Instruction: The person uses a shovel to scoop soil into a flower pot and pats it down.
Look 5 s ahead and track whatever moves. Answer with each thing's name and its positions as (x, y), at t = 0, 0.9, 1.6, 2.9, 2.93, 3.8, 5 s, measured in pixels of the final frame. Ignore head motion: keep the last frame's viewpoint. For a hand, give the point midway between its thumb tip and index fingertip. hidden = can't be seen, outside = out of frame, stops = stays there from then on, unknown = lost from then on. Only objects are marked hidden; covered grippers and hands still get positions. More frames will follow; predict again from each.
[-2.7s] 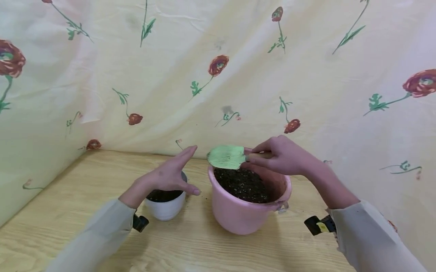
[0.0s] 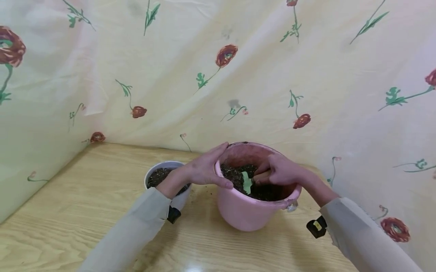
green garden trowel with wooden handle: (248, 182) (252, 174) (261, 170) (255, 160) (254, 160) (222, 156) (188, 161)
right hand: (261, 181) (266, 175) (278, 173) (273, 163) (272, 163) (236, 160) (204, 164)

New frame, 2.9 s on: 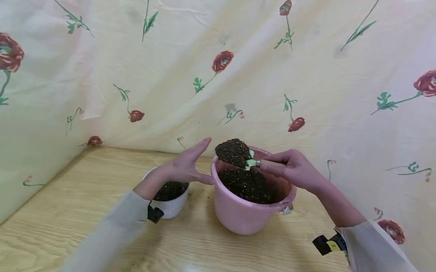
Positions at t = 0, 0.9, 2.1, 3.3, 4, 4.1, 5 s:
green garden trowel with wooden handle: (250, 162) (218, 159) (185, 164) (182, 176) (184, 177) (185, 176) (194, 162)
left hand: (221, 158) (194, 158) (168, 166) (169, 178) stops
right hand: (267, 165) (232, 162) (201, 166) (202, 176) (207, 176) (208, 172) (220, 162)

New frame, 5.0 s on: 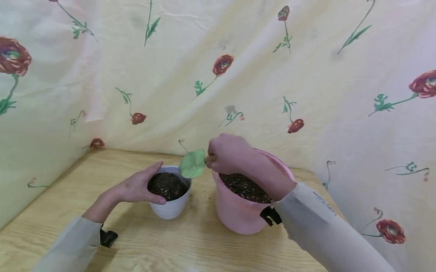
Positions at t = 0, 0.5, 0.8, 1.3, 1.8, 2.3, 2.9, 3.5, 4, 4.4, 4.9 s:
green garden trowel with wooden handle: (197, 162) (217, 153) (234, 152) (253, 156) (268, 166) (273, 174) (272, 183) (261, 190) (260, 193) (259, 194) (255, 191)
left hand: (171, 179) (182, 171) (199, 169) (220, 167) (238, 163) unknown
right hand: (222, 162) (244, 158) (262, 155) (283, 161) (296, 172) (298, 176) (291, 176) (282, 182) (280, 190) (275, 191) (263, 194)

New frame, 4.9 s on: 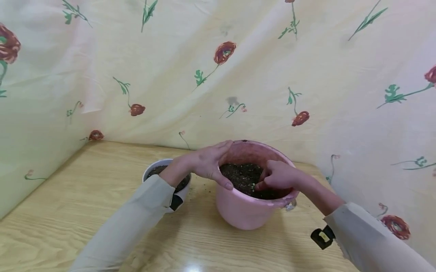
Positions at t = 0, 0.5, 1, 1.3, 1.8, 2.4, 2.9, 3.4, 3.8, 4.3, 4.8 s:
green garden trowel with wooden handle: (257, 187) (253, 181) (254, 176) (257, 172) (263, 167) (263, 158) (264, 153) (262, 152) (255, 151) (239, 149) (222, 150)
left hand: (240, 161) (241, 161) (240, 161) (241, 161) (248, 162) (239, 157) (236, 153) unknown
right hand: (265, 189) (262, 184) (264, 180) (268, 174) (276, 173) (278, 164) (280, 158) (275, 156) (268, 154) (252, 154) (236, 153)

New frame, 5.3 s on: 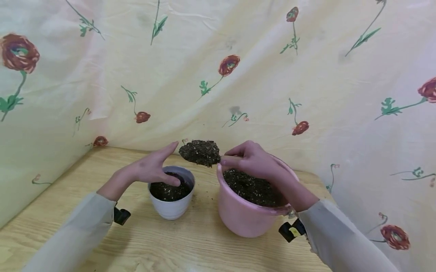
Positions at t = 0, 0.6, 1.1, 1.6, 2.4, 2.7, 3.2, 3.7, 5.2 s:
green garden trowel with wooden handle: (214, 157) (198, 161) (192, 167) (189, 173) (191, 179) (194, 179) (200, 171) (207, 169) (271, 163)
left hand: (187, 160) (176, 166) (175, 174) unknown
right hand: (227, 162) (211, 166) (206, 169) (206, 175) (210, 180) (216, 173) (226, 162) (238, 160) (290, 165)

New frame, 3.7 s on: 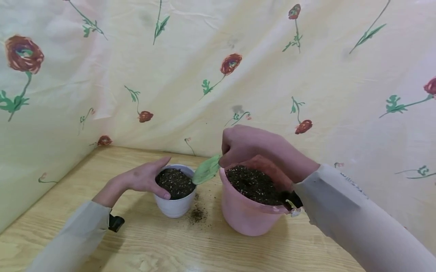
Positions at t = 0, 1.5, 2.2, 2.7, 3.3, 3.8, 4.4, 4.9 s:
green garden trowel with wooden handle: (210, 168) (273, 162) (270, 168) (255, 178) (252, 185) (255, 179) (258, 177) (264, 171)
left hand: (179, 174) (236, 167) (245, 166) (252, 169) (244, 166) stops
right hand: (240, 159) (293, 164) (288, 169) (268, 177) (266, 185) (269, 180) (272, 180) (279, 173)

